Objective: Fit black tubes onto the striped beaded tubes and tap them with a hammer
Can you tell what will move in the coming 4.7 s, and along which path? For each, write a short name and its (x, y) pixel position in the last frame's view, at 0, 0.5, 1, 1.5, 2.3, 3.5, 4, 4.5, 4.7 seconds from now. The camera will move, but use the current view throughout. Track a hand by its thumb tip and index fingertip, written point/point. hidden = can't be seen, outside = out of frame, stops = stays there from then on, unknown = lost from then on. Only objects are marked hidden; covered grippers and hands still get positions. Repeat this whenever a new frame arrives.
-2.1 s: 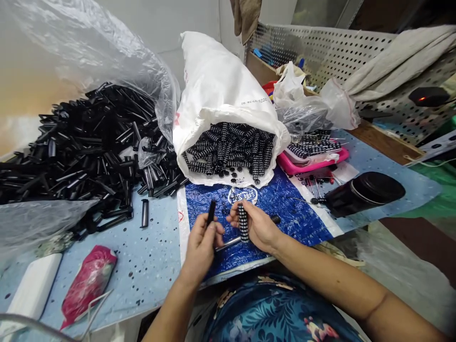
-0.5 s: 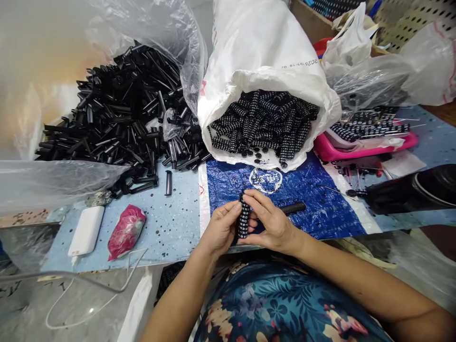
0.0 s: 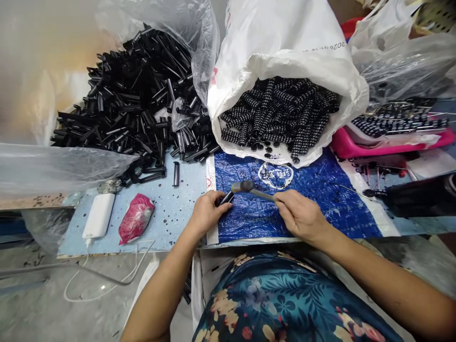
small hammer with black handle: (266, 197) (247, 219) (260, 214) (267, 210) (267, 210) (267, 210) (264, 202) (256, 206) (250, 217)
black plastic tube: (176, 174) (176, 174) (176, 174) (194, 179) (233, 190) (254, 203) (222, 192) stops
striped beaded tube: hidden hidden hidden hidden (277, 181) (261, 206) hidden hidden hidden
left hand: (231, 204)/(228, 200) (234, 206)/(224, 200) (179, 184)/(176, 183) unknown
right hand: (277, 207)/(270, 201) (257, 222)/(251, 216) (261, 217)/(260, 208) (258, 124)/(265, 125) (279, 159)/(261, 170) (255, 232)/(264, 186) (272, 206)/(267, 201) (259, 209)/(249, 201) (259, 219)/(253, 215)

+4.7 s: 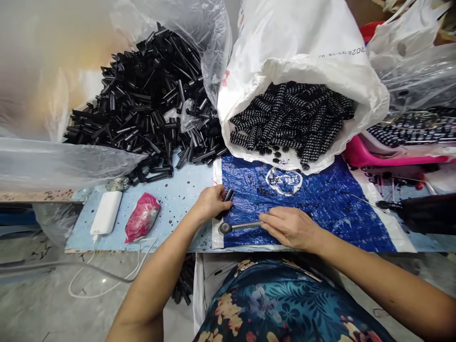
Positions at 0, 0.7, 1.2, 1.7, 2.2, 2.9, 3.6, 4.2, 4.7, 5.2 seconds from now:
small hammer with black handle: (256, 224) (277, 216) (277, 216) (277, 216) (277, 216) (277, 216) (277, 216) (277, 216) (273, 220) (262, 202)
black plastic tube: hidden hidden (211, 174) (259, 197) (269, 204) (260, 202) (260, 202) (263, 211) (230, 196) (225, 210)
striped beaded tube: hidden hidden (286, 148) (282, 189) (287, 195) (287, 208) (274, 197) (272, 212) hidden hidden
left hand: (227, 208)/(219, 203) (205, 157)/(203, 156) (216, 171)/(218, 173) (274, 194)/(267, 197) (288, 209)/(274, 204) (269, 196)/(268, 205) (282, 205)/(274, 206) (272, 202)/(270, 200) (238, 199)/(236, 196) (236, 207)/(226, 201)
right hand: (266, 227)/(259, 221) (295, 148)/(291, 146) (290, 156)/(290, 146) (294, 179)/(282, 182) (296, 177)/(280, 179) (294, 187)/(273, 199) (275, 224)/(280, 173) (266, 230)/(282, 194) (277, 221)/(272, 213) (273, 210)/(264, 200)

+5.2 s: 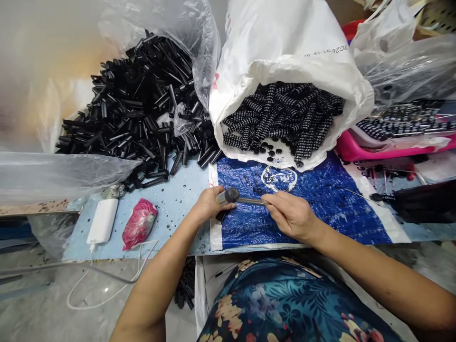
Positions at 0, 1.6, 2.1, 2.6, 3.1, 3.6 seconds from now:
small hammer with black handle: (258, 201) (274, 209) stops
clear plastic bag of black tubes: (128, 100) (128, 100) (124, 88) (117, 69) (106, 35) (106, 35)
right hand: (269, 208)/(259, 199) (278, 215)/(273, 204) (277, 214)/(272, 201) (275, 213)/(273, 201) (275, 195)/(269, 186) (273, 200)/(263, 200)

